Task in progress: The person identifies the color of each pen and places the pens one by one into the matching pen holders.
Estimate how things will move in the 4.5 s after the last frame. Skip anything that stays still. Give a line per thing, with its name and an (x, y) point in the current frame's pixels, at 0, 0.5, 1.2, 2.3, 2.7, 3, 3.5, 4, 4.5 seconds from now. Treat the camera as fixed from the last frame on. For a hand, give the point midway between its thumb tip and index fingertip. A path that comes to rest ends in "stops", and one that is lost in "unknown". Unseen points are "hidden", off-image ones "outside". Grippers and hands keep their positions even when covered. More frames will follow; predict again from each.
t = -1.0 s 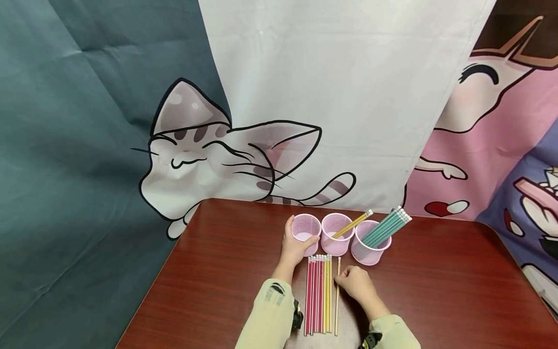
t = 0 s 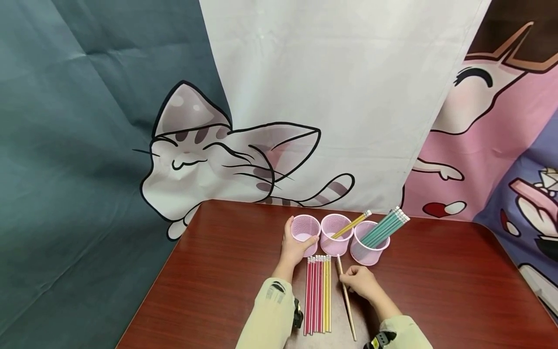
yellow pencil: (346, 298) (348, 293) (348, 276) (354, 242) (356, 223) (359, 211) (351, 224) stops
right hand: (345, 283) (344, 276) (347, 262) (357, 223) (362, 206) (367, 200) (361, 217) (359, 224) (363, 224)

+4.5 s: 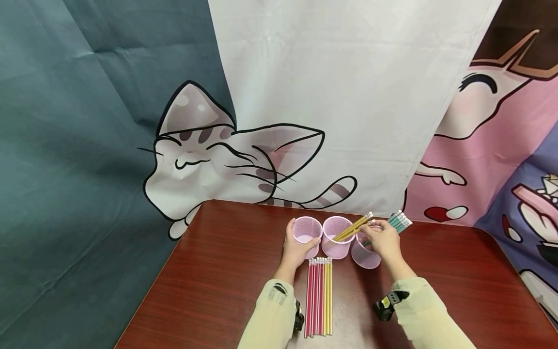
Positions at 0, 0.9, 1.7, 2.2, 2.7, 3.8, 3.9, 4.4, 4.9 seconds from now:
yellow pencil: (331, 297) (331, 297) (331, 297) (338, 300) (346, 305) (350, 282) (351, 275) (356, 257) (355, 229)
right hand: (366, 227) (339, 270) (336, 279) (340, 285) (342, 286) (343, 261) (345, 254) (351, 235) (357, 211)

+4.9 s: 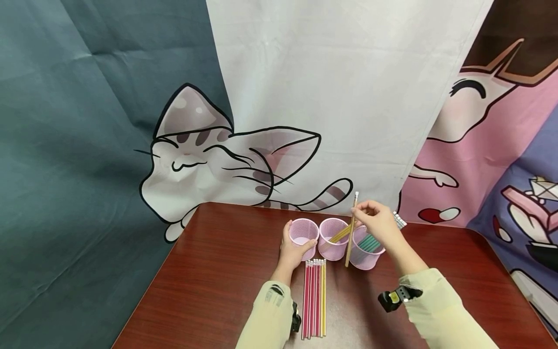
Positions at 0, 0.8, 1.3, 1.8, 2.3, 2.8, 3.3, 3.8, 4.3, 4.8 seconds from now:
yellow pencil: (325, 298) (325, 298) (325, 298) (325, 298) (325, 298) (325, 298) (325, 298) (327, 299) (332, 299) (337, 300)
right hand: (353, 212) (361, 214) (356, 228) (359, 233) (364, 230) (332, 268) (329, 280) (331, 282) stops

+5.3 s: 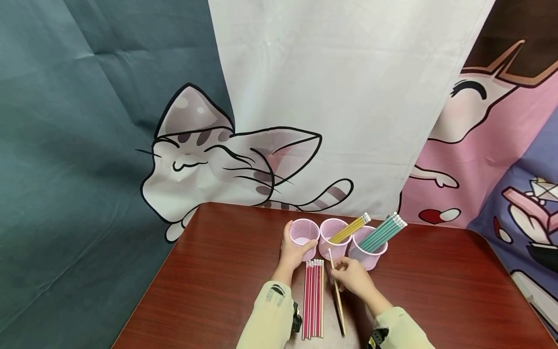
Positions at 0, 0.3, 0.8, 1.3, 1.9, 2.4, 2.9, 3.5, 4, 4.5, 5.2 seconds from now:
yellow pencil: (337, 291) (340, 279) (344, 260) (354, 223) (355, 222) (349, 231) (351, 232) (351, 231) (351, 231) hidden hidden
right hand: (332, 273) (336, 262) (342, 239) (360, 206) (364, 212) (357, 224) (361, 231) (359, 233) (334, 268) (326, 280) (331, 284)

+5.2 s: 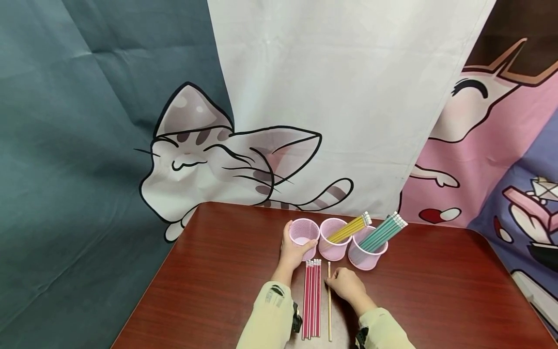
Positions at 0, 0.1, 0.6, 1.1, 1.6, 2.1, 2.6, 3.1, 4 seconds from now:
yellow pencil: (330, 302) (330, 301) (335, 302) (341, 288) (346, 260) (351, 228) (355, 222) (350, 230) (353, 234)
right hand: (331, 284) (331, 285) (332, 284) (334, 266) (343, 238) (356, 212) (364, 214) (358, 231) (364, 231)

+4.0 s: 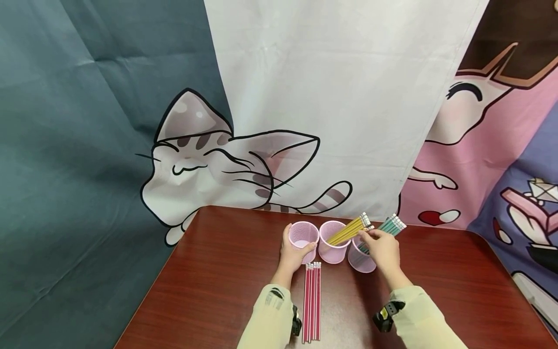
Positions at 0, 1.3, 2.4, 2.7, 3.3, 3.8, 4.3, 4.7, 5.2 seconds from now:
red pencil: (304, 303) (304, 303) (300, 305) (298, 303) (302, 291) (299, 257) (295, 227) (291, 226) (293, 234)
left hand: (303, 235) (280, 247) (297, 286) (297, 287) (302, 274) (296, 240) (288, 218) (280, 217) (281, 225)
right hand: (362, 233) (371, 245) stops

